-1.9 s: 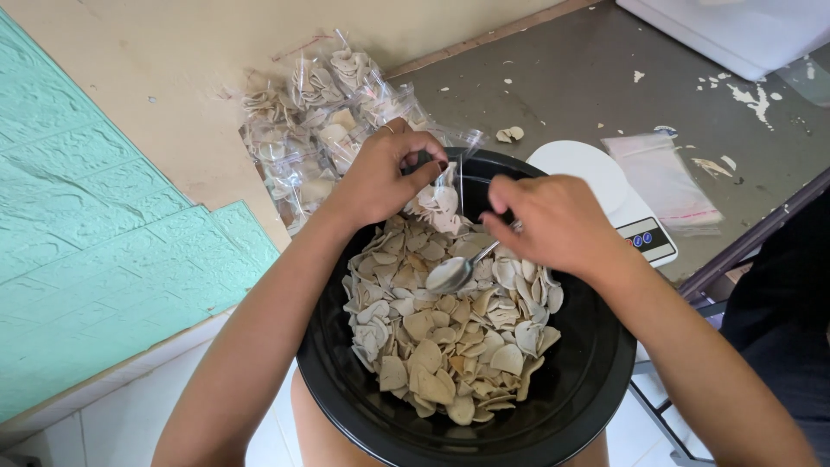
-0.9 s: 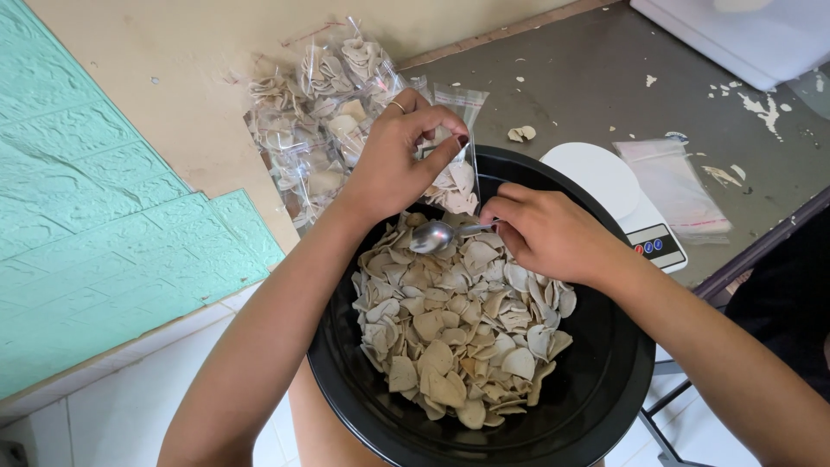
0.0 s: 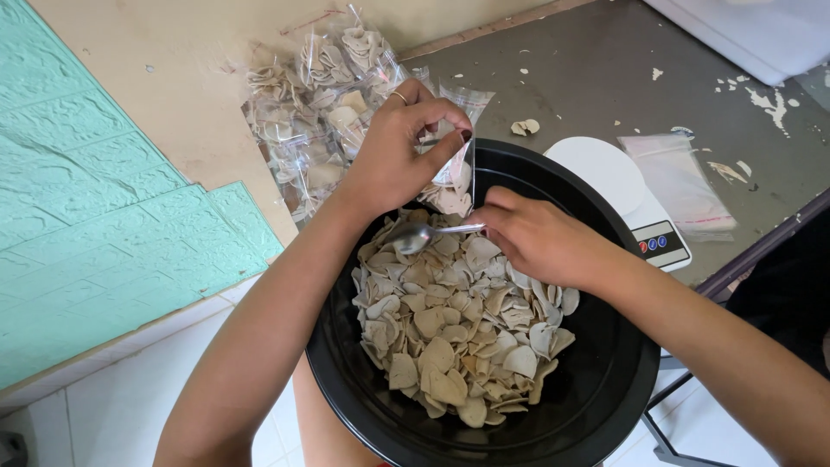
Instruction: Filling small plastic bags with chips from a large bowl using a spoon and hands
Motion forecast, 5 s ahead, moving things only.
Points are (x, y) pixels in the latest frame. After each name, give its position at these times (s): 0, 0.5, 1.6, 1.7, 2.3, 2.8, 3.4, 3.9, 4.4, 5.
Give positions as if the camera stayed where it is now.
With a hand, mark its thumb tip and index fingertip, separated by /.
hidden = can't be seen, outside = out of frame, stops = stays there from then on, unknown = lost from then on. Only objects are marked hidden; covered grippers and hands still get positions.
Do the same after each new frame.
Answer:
metal spoon: (438, 232) (454, 254) (542, 161) (541, 155) (528, 119) (527, 161) (541, 166) (639, 149) (608, 110) outside
small clear plastic bag of chips: (450, 171) (458, 167) (462, 215) (464, 214) (487, 201) (506, 184) (511, 176) (476, 132) (495, 138) (683, 89)
left hand: (465, 133)/(472, 132) (467, 138)/(474, 136) (473, 201)/(487, 201) (475, 203)/(488, 203) (494, 194)/(511, 188) (483, 192)/(480, 124) (512, 228)/(502, 167) (491, 178)/(477, 146) (516, 197)/(511, 122) (454, 205)/(456, 136)
right hand: (490, 236)/(468, 224) (483, 247)/(466, 245) (602, 128)/(622, 160) (582, 133)/(609, 148) (521, 192)/(545, 149) (532, 171)/(532, 169) (574, 146)/(592, 143) (597, 141)/(567, 122) (528, 164)/(522, 137) (718, 85)/(709, 86)

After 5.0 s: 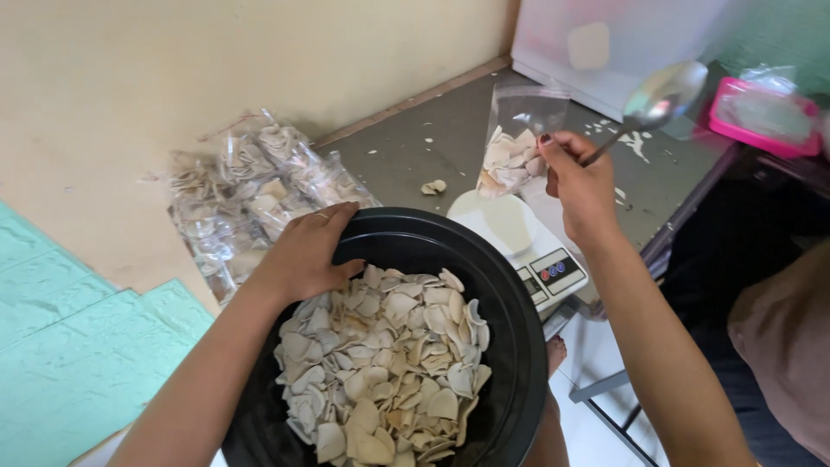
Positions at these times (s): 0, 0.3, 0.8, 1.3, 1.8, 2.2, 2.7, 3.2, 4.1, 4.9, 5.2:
metal spoon: (628, 127) (567, 154) (505, 174) (534, 169) (536, 171) (503, 182) (533, 129) (408, 181) (432, 297) (442, 300) (462, 280)
small clear plastic bag of chips: (514, 150) (519, 211) (498, 219) (502, 220) (502, 220) (496, 220) (500, 168) (387, 239) (184, 155) (202, 178) (205, 179)
left hand: (363, 268)/(356, 208) (364, 269)/(355, 212) (362, 269)/(354, 213) (362, 265)/(356, 210) (363, 265)/(356, 212) (361, 268)/(356, 211) (367, 256)/(354, 204) (395, 256)/(385, 212) (188, 153)/(159, 148) (190, 180)/(157, 174) (214, 170)/(187, 152)
right hand: (540, 143)/(535, 144) (537, 197)/(535, 202) (507, 197)/(513, 212) (537, 190)/(530, 201) (536, 192)/(529, 202) (508, 205)/(513, 212) (531, 167)/(527, 170) (426, 225)/(418, 222) (470, 309)/(468, 313) (476, 304)/(476, 314) (496, 295)/(497, 311)

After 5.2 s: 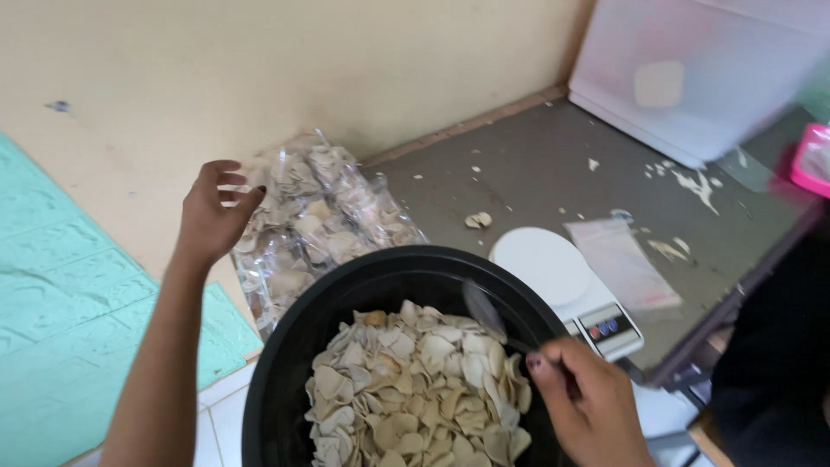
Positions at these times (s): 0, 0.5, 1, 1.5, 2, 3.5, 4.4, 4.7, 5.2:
metal spoon: (503, 337) (666, 290) (645, 285) (704, 286) (559, 295) (421, 337) (417, 361) (415, 338) (434, 310)
small clear plastic bag: hidden (634, 274) (634, 274) (671, 314) (551, 304) (424, 321) (414, 325) (419, 327) (421, 302)
left hand: (263, 194)/(240, 173) (411, 335)/(400, 276) (402, 327)/(402, 289) (400, 321)/(399, 292) (401, 305)/(390, 252) (411, 334)/(426, 273) (431, 345)/(446, 286) (434, 349)/(448, 270) (402, 303)/(412, 264)
right hand: (542, 362)/(540, 377) (664, 317)/(666, 314) (657, 311)/(659, 310) (716, 319)/(719, 319) (568, 306)/(560, 289) (449, 308)/(450, 311) (436, 330)/(426, 326) (443, 331)/(425, 306) (444, 317)/(447, 261)

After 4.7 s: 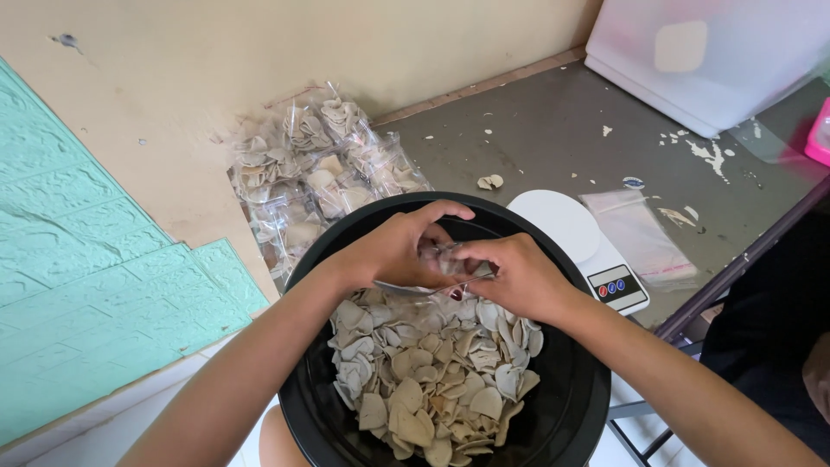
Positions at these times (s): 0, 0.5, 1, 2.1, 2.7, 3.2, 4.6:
metal spoon: (434, 288) (455, 261) (473, 230) (463, 236) (451, 300) (447, 259) (494, 264)
small clear plastic bag: (441, 275) (444, 250) (444, 241) (441, 259) (420, 250) stops
left hand: (456, 296)/(470, 221) (426, 250)/(435, 214) (426, 283)/(433, 200) (446, 261)/(446, 238) (408, 249)/(435, 212) (407, 248)/(424, 221) (410, 259)/(419, 243)
right hand: (462, 282)/(446, 257) (465, 266)/(470, 212) (477, 239)/(490, 193) (475, 248)/(480, 226) (463, 284)/(482, 283) (485, 255)/(473, 245) (512, 208)/(507, 223)

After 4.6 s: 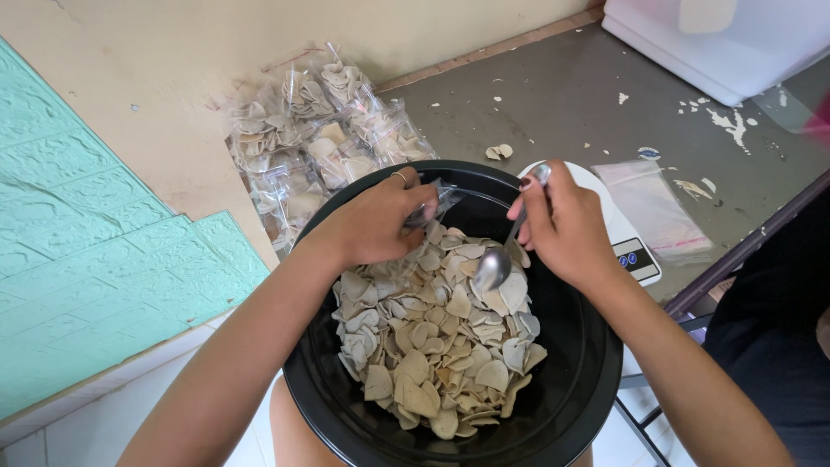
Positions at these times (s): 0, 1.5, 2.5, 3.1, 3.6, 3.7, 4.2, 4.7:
metal spoon: (510, 239) (488, 253) (470, 284) (470, 279) (486, 259) (493, 252) (522, 196) (519, 185)
small clear plastic bag: (425, 227) (423, 216) (426, 241) (436, 228) (436, 232) (436, 235) (436, 248) (419, 251)
left hand: (419, 232)/(429, 216) (418, 228)/(414, 230) (436, 237)/(427, 231) (428, 217)/(421, 214) (426, 224)/(423, 223) (428, 228)/(425, 227) (432, 236)/(432, 232) (431, 230)/(432, 226)
right hand: (530, 178)/(524, 194) (516, 201)/(506, 198) (493, 248)/(467, 229) (504, 226)/(482, 205) (526, 200)/(519, 177) (535, 191)/(533, 169) (600, 165)/(610, 146) (598, 157)/(604, 141)

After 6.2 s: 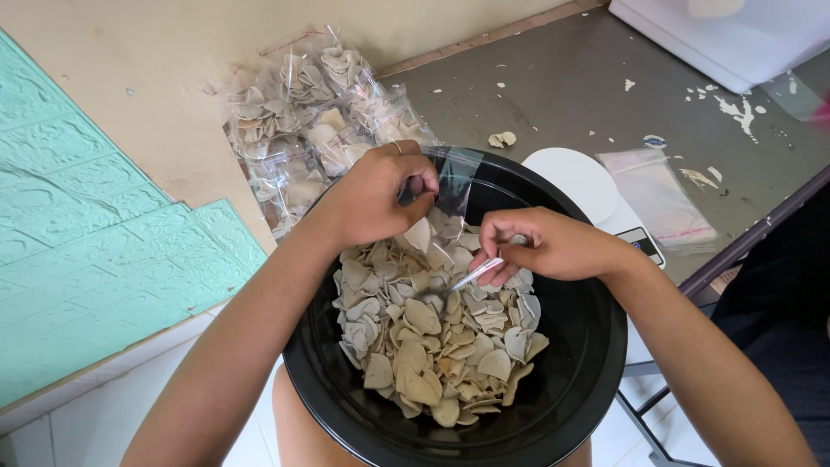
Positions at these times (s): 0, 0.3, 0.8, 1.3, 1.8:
metal spoon: (459, 283) (463, 293) (461, 255) (474, 208) (502, 179)
small clear plastic bag: (438, 208) (438, 208) (428, 217) (407, 221) (411, 233)
left hand: (433, 197)/(429, 195) (436, 196)/(431, 196) (432, 199)/(427, 202) (409, 179)/(402, 184) (421, 199)/(416, 201)
right hand: (496, 250)/(488, 260) (500, 260)/(501, 266) (511, 222)/(511, 211) (535, 188)/(548, 176) (556, 171)/(570, 167)

